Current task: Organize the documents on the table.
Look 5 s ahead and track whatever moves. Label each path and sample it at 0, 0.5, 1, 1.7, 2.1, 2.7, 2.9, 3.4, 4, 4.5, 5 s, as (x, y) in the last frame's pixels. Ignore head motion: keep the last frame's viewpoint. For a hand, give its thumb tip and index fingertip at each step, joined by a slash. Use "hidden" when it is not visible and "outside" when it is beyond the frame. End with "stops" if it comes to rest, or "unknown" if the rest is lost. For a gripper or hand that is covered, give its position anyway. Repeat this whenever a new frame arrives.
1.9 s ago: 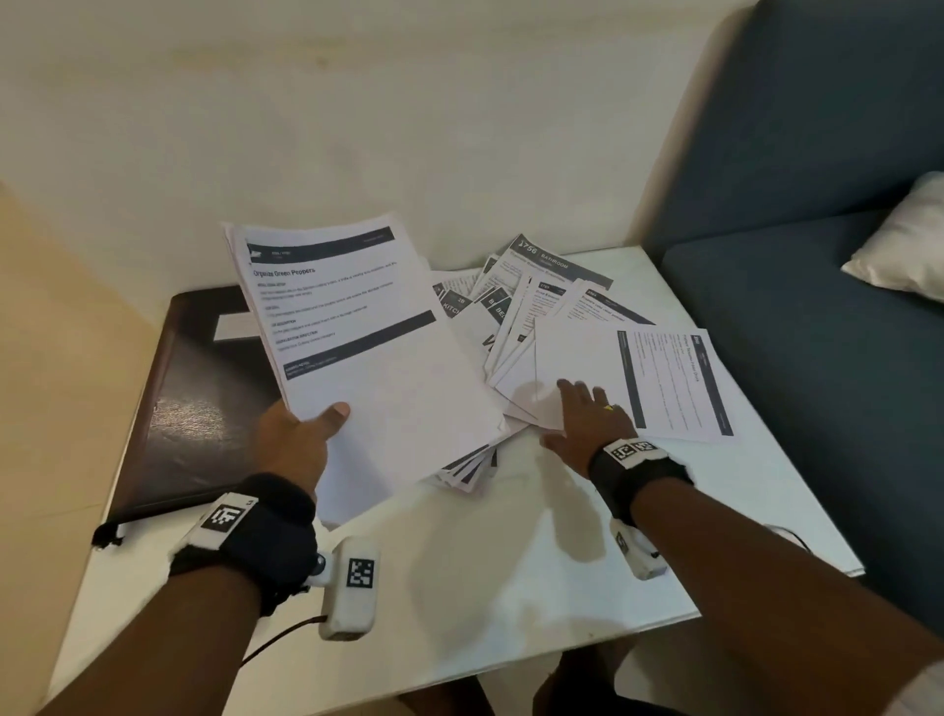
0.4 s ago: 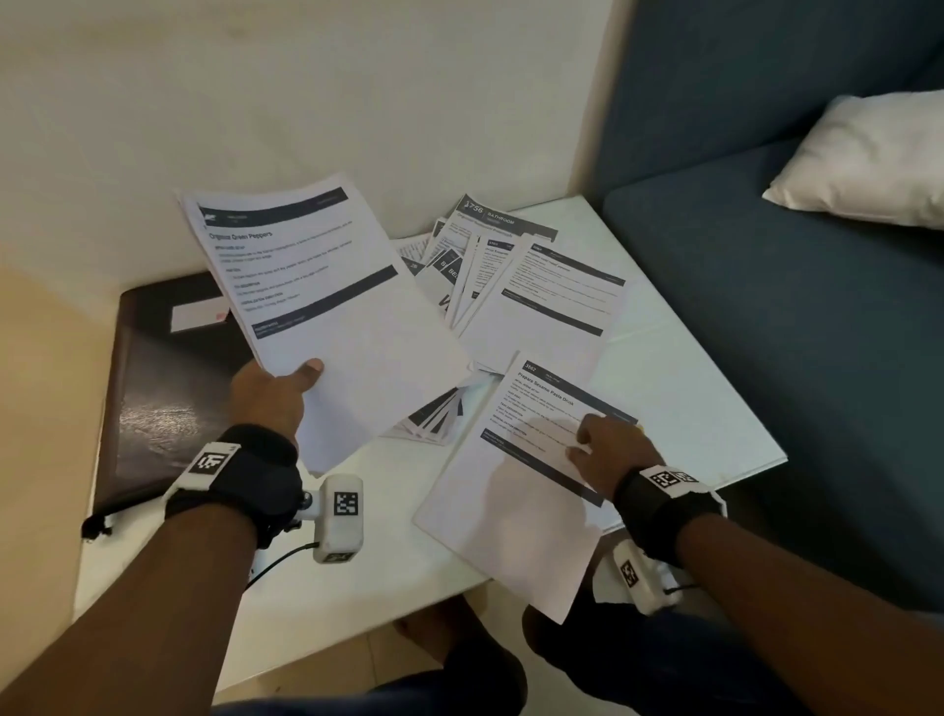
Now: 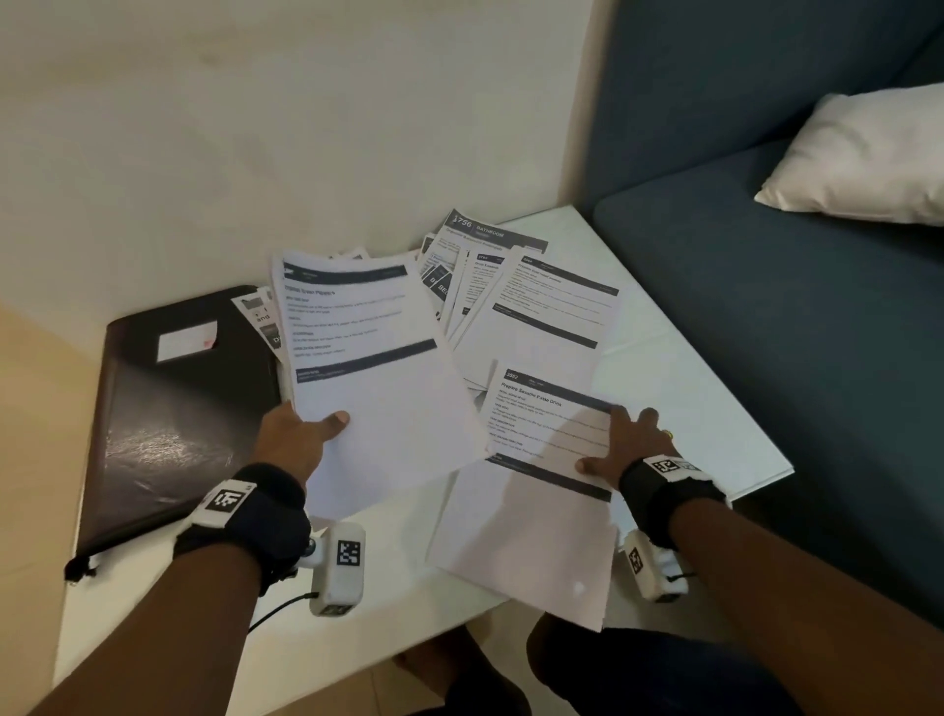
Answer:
stack of printed papers: (373, 376) (390, 384) (389, 383) (398, 373) (409, 377) (415, 382) (415, 382) (437, 363) (472, 381) (478, 383) (487, 382)
printed sheet with dark bands: (538, 492) (545, 470) (552, 464) (579, 395) (565, 377) (537, 374) (514, 376) hidden hidden hidden hidden
left hand: (343, 412)/(334, 399) (357, 419)/(351, 406) (354, 422)/(350, 408) (363, 410)/(359, 394) (368, 416)/(363, 396) (375, 418)/(363, 390) (369, 414)/(374, 390) (387, 377)/(371, 350) (418, 380)/(416, 359) (434, 398)/(426, 372) (440, 415)/(435, 386)
right hand: (579, 464)/(617, 418) (575, 458)/(624, 395) (581, 451)/(604, 380) (636, 341)/(635, 337) (612, 323)/(610, 318) (531, 311)/(519, 301) (493, 303)/(478, 310) (495, 336)/(486, 320) (523, 349)/(519, 329) (526, 368)/(517, 357) (533, 392)/(530, 381)

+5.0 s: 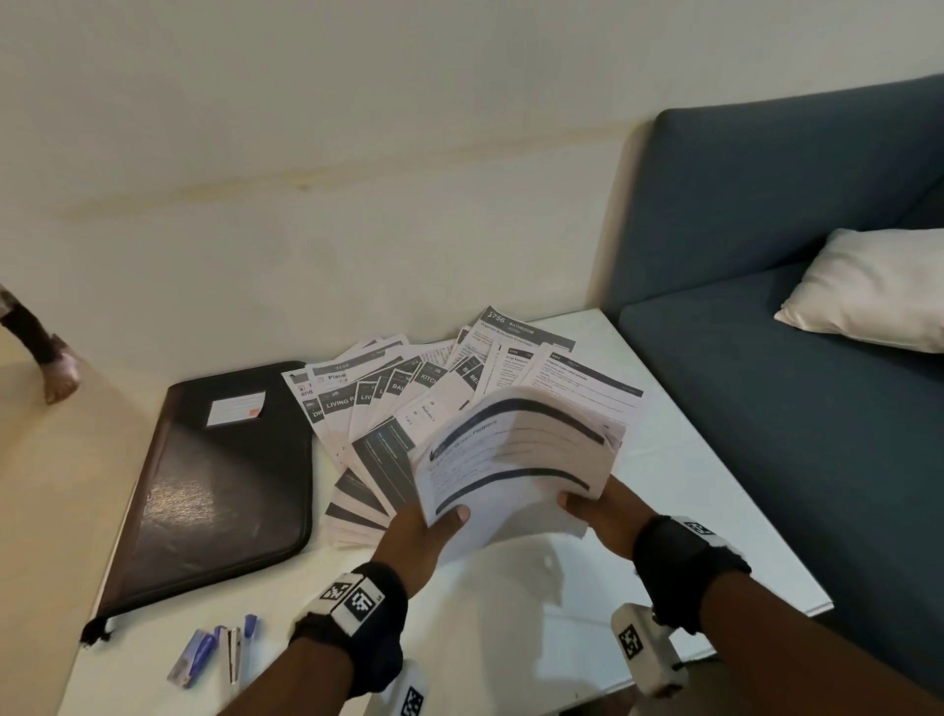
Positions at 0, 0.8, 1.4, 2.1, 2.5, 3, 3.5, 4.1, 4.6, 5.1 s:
stack of printed papers: (512, 480) (468, 430) (457, 424) (331, 423) (344, 421) (325, 400) (361, 428) (342, 429) (391, 430) (451, 446)
printed sheet with dark bands: (587, 394) (587, 394) (587, 394) (550, 420) (554, 414) (546, 483) (558, 557) (547, 553) (555, 460) (570, 442)
left hand: (465, 509)/(462, 479) (422, 454)/(425, 451) (425, 479)/(422, 463) (310, 468)/(297, 470) (319, 465)/(308, 468) (306, 449)/(293, 451) (329, 474)/(317, 472) (312, 470)/(301, 471) (347, 477)/(340, 475) (405, 477)/(396, 473)
right hand: (556, 493)/(553, 482) (549, 443)/(539, 455) (534, 442)/(525, 456) (552, 506)/(553, 445) (578, 481)/(568, 480) (557, 562)/(557, 540) (574, 553)/(590, 555) (582, 567)/(618, 529) (622, 456)/(612, 453) (579, 438)/(562, 428)

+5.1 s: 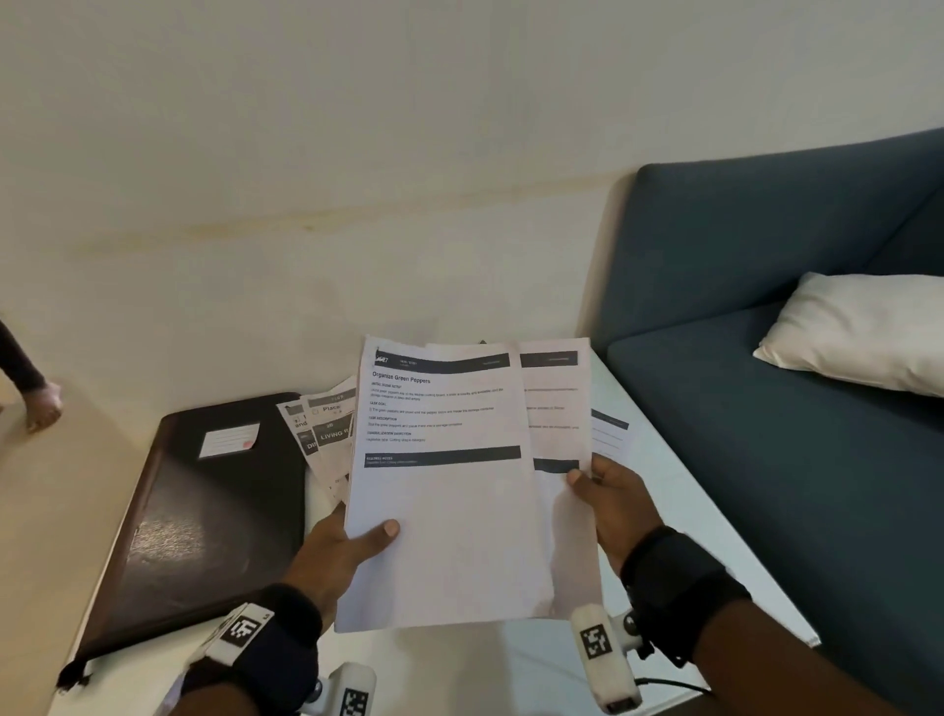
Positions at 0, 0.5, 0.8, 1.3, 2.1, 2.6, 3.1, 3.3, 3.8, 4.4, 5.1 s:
stack of printed papers: (447, 480) (471, 481) (463, 506) (496, 522) (504, 530) (506, 522) (482, 474) (453, 448) (422, 439) (428, 449) (300, 435)
printed sheet with dark bands: (608, 438) (608, 438) (608, 438) (608, 438) (608, 438) (608, 438) (608, 438) (608, 438) (608, 438) (608, 438) (520, 468)
left hand: (402, 511)/(392, 506) (407, 493)/(402, 476) (391, 483)/(395, 463) (473, 522)/(457, 486) (470, 532)/(455, 491) (456, 540)/(452, 520) (437, 507)/(436, 512) (412, 491)/(413, 484) (374, 484)/(387, 466) (414, 528)/(416, 502) (291, 497)/(277, 488)
right hand: (571, 473)/(554, 462) (540, 499)/(529, 469) (545, 502)/(532, 484) (532, 533)/(529, 499) (544, 515)/(542, 492) (548, 541)/(542, 530) (548, 512)/(548, 528) (545, 490)/(545, 513) (546, 467)/(523, 487) (536, 472)/(519, 485) (514, 526)/(526, 485)

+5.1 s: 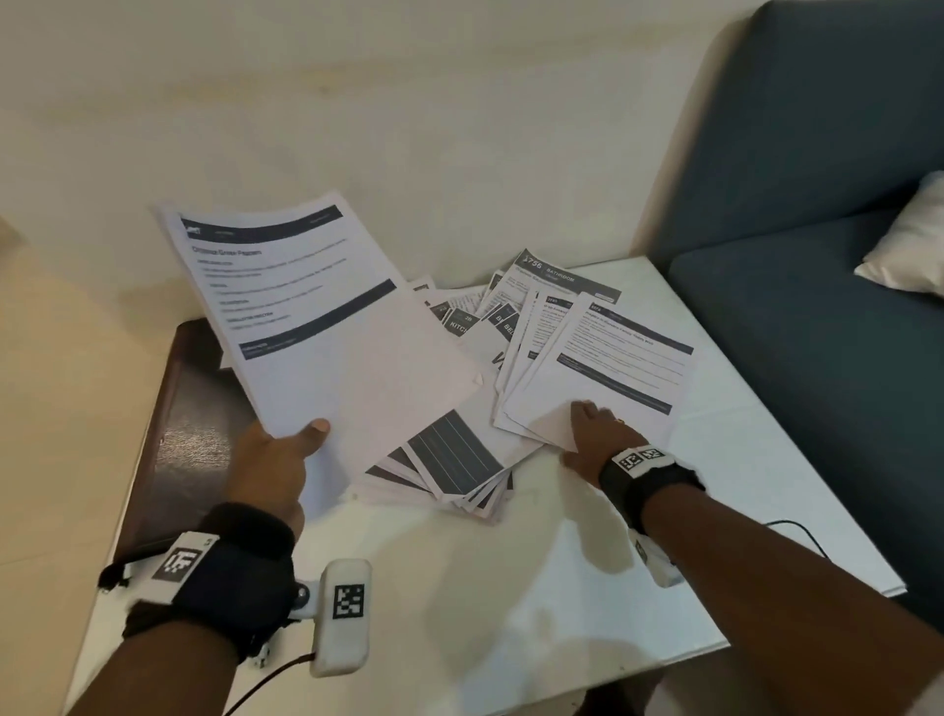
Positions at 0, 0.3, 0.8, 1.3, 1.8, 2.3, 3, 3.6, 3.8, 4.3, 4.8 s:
stack of printed papers: (330, 343) (333, 337) (350, 328) (351, 330) (355, 333) (359, 333) (474, 363) (554, 419) (555, 420) (561, 447) (583, 457)
printed sheet with dark bands: (605, 390) (601, 390) (601, 399) (568, 550) (572, 565) (574, 558) (753, 458) outside hidden hidden hidden
left hand: (324, 412)/(307, 402) (328, 411)/(312, 401) (341, 406)/(328, 395) (344, 407)/(331, 390) (346, 409)/(332, 394) (346, 409)/(330, 394) (415, 455)/(416, 426) (496, 462)/(486, 435) (493, 439)/(482, 403) (515, 456)/(505, 410) (525, 462)/(526, 432)
right hand: (564, 452)/(577, 409) (559, 447)/(577, 429) (578, 453)/(568, 435) (593, 642)/(583, 617) (595, 537)/(646, 489) (627, 521)/(639, 502) (699, 400)/(689, 385) (639, 411)/(634, 388) (637, 419)/(631, 387) (635, 439)/(630, 404) (634, 436)/(633, 411)

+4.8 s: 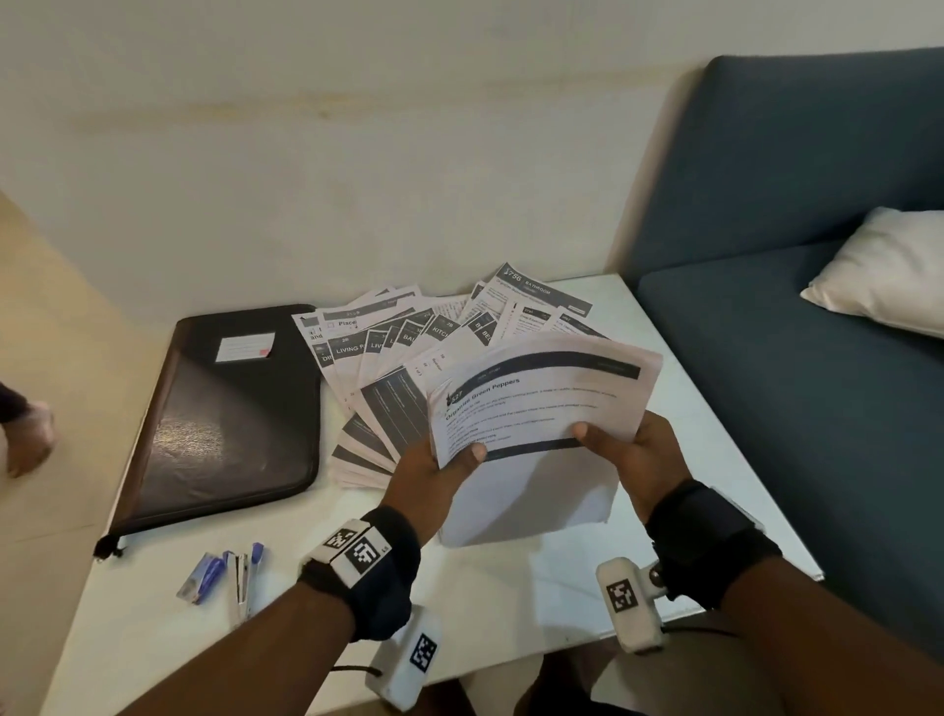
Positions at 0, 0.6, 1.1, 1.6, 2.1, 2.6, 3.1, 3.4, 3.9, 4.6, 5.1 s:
stack of printed papers: (531, 444) (538, 461) (531, 450) (474, 380) (361, 353) (364, 353) (332, 329) (303, 344) (321, 339) (372, 365) (461, 403)
printed sheet with dark bands: (578, 328) (578, 328) (578, 328) (578, 328) (560, 382) (553, 375) (537, 477) (552, 540) (545, 526) (557, 516) (605, 417)
left hand: (481, 448)/(483, 422) (490, 486)/(489, 456) (480, 481)/(479, 474) (444, 431)/(440, 418) (330, 401)/(318, 388) (337, 398)/(327, 386) (310, 388)/(300, 376) (299, 407)/(286, 398) (305, 394)/(291, 381) (337, 417)/(332, 401) (401, 449)/(400, 423)
right hand: (574, 427)/(578, 407) (565, 478)/(563, 449) (569, 485)/(568, 485) (564, 412)/(561, 430) (536, 449)/(548, 409) (560, 432)/(549, 419) (560, 547)/(529, 504) (540, 602)/(565, 583) (567, 522)/(625, 485) (611, 486)/(615, 486) (614, 406)/(603, 389)

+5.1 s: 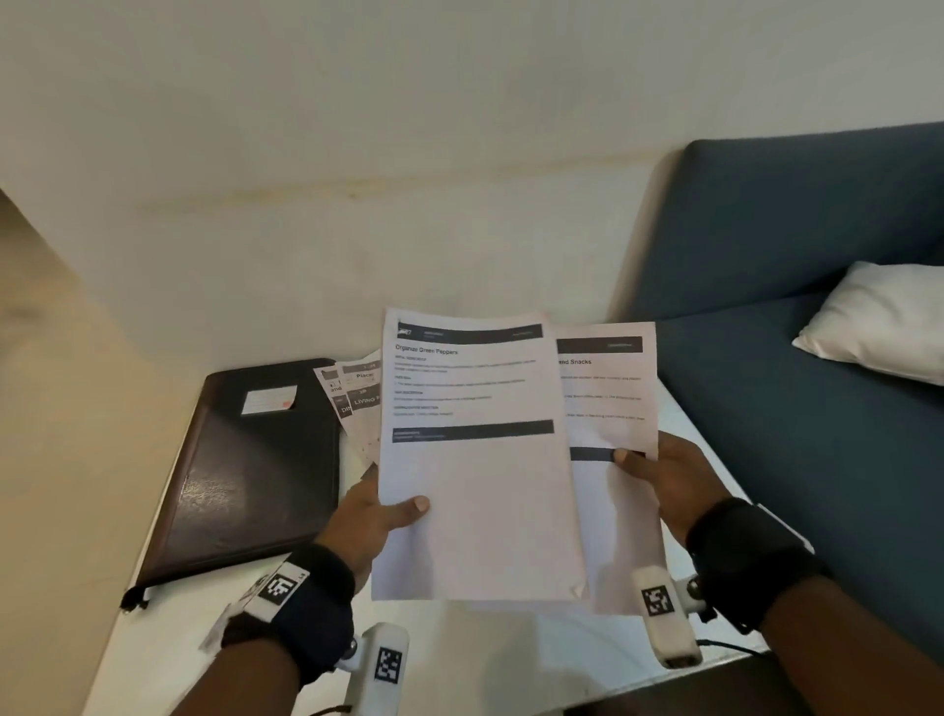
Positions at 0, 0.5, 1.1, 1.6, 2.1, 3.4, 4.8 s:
stack of printed papers: (476, 453) (497, 466) (518, 480) (535, 501) (540, 510) (493, 427) (322, 403)
left hand: (421, 498)/(419, 472) (441, 488)/(448, 471) (467, 472)/(459, 448) (489, 495)/(487, 467) (506, 543)/(493, 502) (448, 458)/(460, 450) (321, 450)/(296, 446)
right hand: (619, 454)/(608, 438) (563, 455)/(558, 436) (563, 482)/(561, 460) (576, 502)/(576, 470) (574, 527)/(567, 502) (562, 481)/(559, 491) (557, 473)/(552, 478)

